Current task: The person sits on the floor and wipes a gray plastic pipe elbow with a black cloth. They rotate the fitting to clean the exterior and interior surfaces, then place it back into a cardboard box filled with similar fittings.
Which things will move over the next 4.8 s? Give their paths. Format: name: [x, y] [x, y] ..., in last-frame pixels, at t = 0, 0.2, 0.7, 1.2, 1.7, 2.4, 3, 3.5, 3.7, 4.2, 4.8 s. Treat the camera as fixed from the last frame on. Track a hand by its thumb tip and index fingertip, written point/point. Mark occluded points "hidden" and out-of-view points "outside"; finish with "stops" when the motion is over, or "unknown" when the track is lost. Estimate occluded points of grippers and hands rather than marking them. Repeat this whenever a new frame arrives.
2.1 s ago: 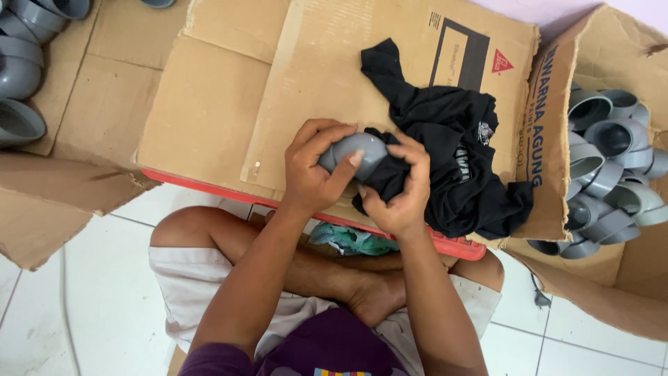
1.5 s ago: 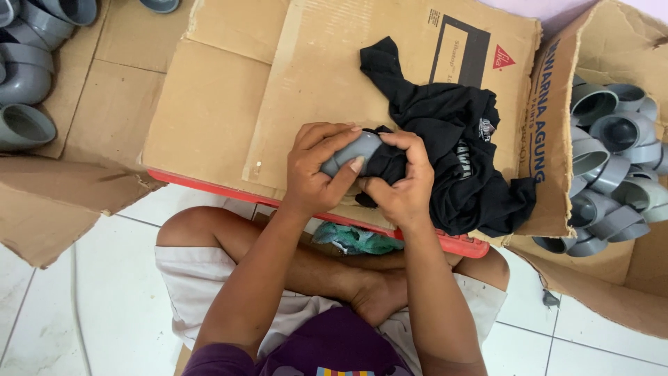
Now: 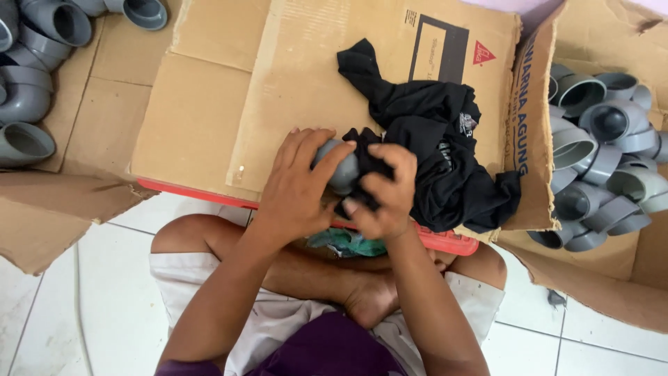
gray plastic pipe elbow: [338, 165] [335, 158] [324, 160] [318, 162] [322, 163] [330, 175] [310, 141] [314, 138] [314, 139] [313, 139] [299, 161]
black printed cloth: [428, 144] [429, 145] [425, 144] [423, 146] [420, 143] [416, 147] [416, 145] [415, 142] [412, 144] [417, 146] [420, 146]
left hand: [340, 194]/[354, 142] [333, 180]/[349, 140] [350, 192]/[334, 144] [349, 199]/[333, 153] [342, 187]/[335, 166] [340, 212]/[312, 128] [312, 163]/[280, 111] [310, 166]/[291, 117] [312, 165]/[281, 105] [310, 167]/[289, 113] [312, 188]/[274, 169]
right hand: [348, 205]/[364, 188] [346, 207]/[347, 187] [349, 192]/[350, 186] [354, 155]/[348, 150] [357, 186]/[361, 170] [355, 193]/[361, 194] [345, 173]/[344, 163] [336, 166]/[343, 148] [336, 173]/[342, 155] [321, 182]/[340, 152] [317, 191]/[320, 175]

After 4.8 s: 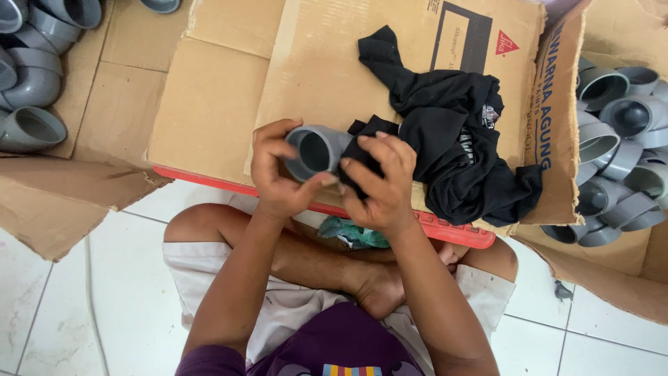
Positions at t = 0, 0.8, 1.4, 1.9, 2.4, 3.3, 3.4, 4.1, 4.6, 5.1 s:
gray plastic pipe elbow: [322, 151] [327, 147] [330, 144] [335, 147] [333, 145] [337, 148] [336, 152] [341, 154] stops
left hand: [335, 180]/[295, 160] [336, 172]/[332, 155] [338, 164]/[346, 156] [351, 177]/[341, 151] [352, 175]/[350, 152] [352, 177]/[346, 151] [352, 179]/[343, 161] [350, 173]/[338, 142] [354, 173]/[342, 158] [354, 184]/[328, 181]
right hand: [338, 183]/[342, 166] [343, 184]/[336, 171] [351, 174]/[346, 156] [349, 170]/[370, 133] [346, 188]/[343, 169] [347, 179]/[360, 143] [354, 173]/[368, 136] [347, 178]/[352, 172] [350, 184]/[359, 170] [363, 181]/[363, 168]

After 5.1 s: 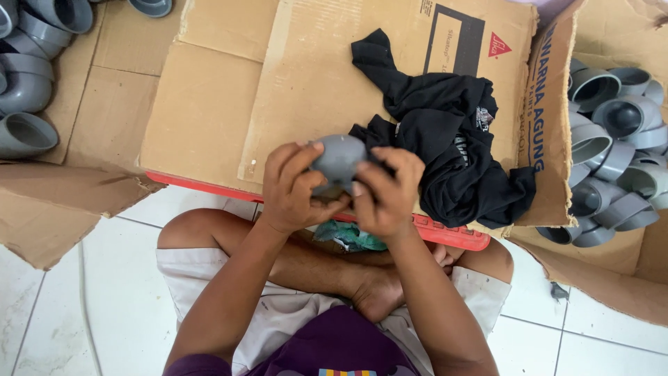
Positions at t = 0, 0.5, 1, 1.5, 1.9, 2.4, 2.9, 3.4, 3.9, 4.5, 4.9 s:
gray plastic pipe elbow: [338, 161] [335, 163] [338, 162] [342, 167] [330, 156] [331, 151] [332, 155] [332, 153] [327, 155] [325, 151] [325, 146]
left hand: [349, 188]/[321, 185] [356, 187]/[320, 187] [355, 198]/[348, 158] [349, 187]/[346, 160] [350, 187]/[327, 144] [351, 184]/[340, 155] [353, 191]/[337, 166] [353, 191]/[325, 156] [355, 199]/[346, 152] [354, 202]/[339, 145] [357, 197]/[344, 142]
right hand: [357, 184]/[357, 171] [347, 201]/[355, 189] [342, 204]/[348, 199] [383, 167]/[374, 157] [344, 209]/[347, 185] [348, 201]/[349, 179] [355, 200]/[367, 148] [360, 210]/[366, 150] [387, 175]/[380, 180] [378, 189]/[373, 181] [363, 192]/[355, 168]

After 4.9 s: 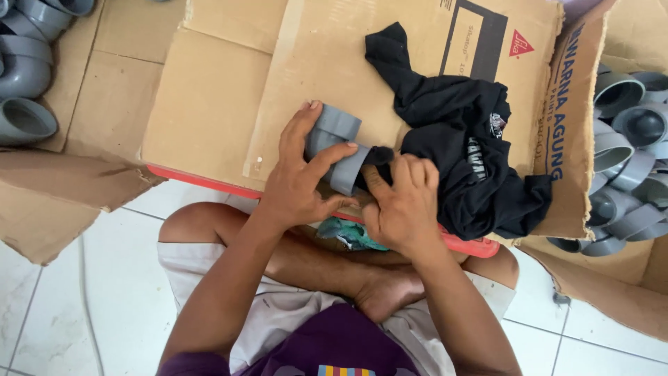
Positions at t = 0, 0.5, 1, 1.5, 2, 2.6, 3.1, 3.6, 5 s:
gray plastic pipe elbow: [336, 147] [331, 155] [349, 166] [352, 174] [356, 180] [356, 171] [347, 154] [339, 146] [342, 162]
black printed cloth: [459, 143] [465, 150] [470, 150] [466, 149] [472, 159] [474, 155] [466, 154] stops
left hand: [367, 201]/[357, 145] [364, 187]/[346, 160] [336, 200]/[375, 150] [354, 193]/[361, 155] [346, 209]/[372, 143] [343, 179]/[369, 146] [350, 190]/[359, 163] [343, 178]/[349, 160] [336, 181]/[331, 154]
right hand: [373, 196]/[365, 171] [346, 217]/[354, 189] [376, 202]/[367, 194] [364, 203]/[358, 193] [380, 193]/[370, 191] [384, 191]/[369, 186] [364, 192]/[353, 189] [347, 225]/[331, 196] [398, 181]/[401, 167]

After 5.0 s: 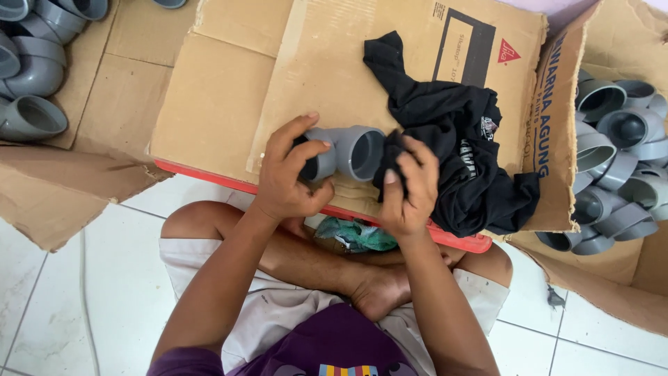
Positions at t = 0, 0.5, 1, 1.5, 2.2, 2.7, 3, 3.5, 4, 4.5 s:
gray plastic pipe elbow: [340, 154] [346, 163] [348, 162] [351, 166] [347, 161] [349, 162] [341, 158] stops
left hand: [334, 172]/[330, 144] [363, 200]/[331, 160] [358, 186]/[351, 155] [354, 183]/[350, 161] [353, 185]/[346, 158] [348, 184]/[345, 159] [343, 172]/[320, 157] [346, 191]/[334, 146] [345, 185]/[319, 132] [344, 179]/[333, 153]
right hand: [392, 171]/[395, 158] [415, 177]/[445, 172] [394, 197]/[385, 175] [368, 208]/[373, 188] [373, 201]/[363, 182] [362, 199]/[362, 182] [344, 202]/[345, 180] [366, 182]/[358, 183] [351, 192]/[344, 184] [355, 194]/[346, 186]

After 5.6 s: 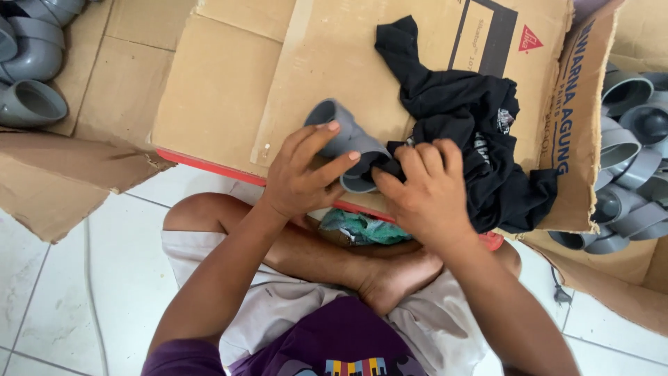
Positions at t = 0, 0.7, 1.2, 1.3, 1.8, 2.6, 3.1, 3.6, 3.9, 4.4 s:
gray plastic pipe elbow: [344, 145] [349, 155] [352, 147] [350, 146] [355, 149] [355, 150] [359, 148] stops
right hand: [388, 174]/[383, 176] [404, 184]/[415, 189] [384, 191]/[382, 155] [377, 189]/[373, 157] [388, 176]/[389, 160] [421, 169]/[409, 153] [394, 197]/[380, 201] [404, 182]/[389, 160] [407, 191]/[396, 188] [402, 177]/[401, 155]

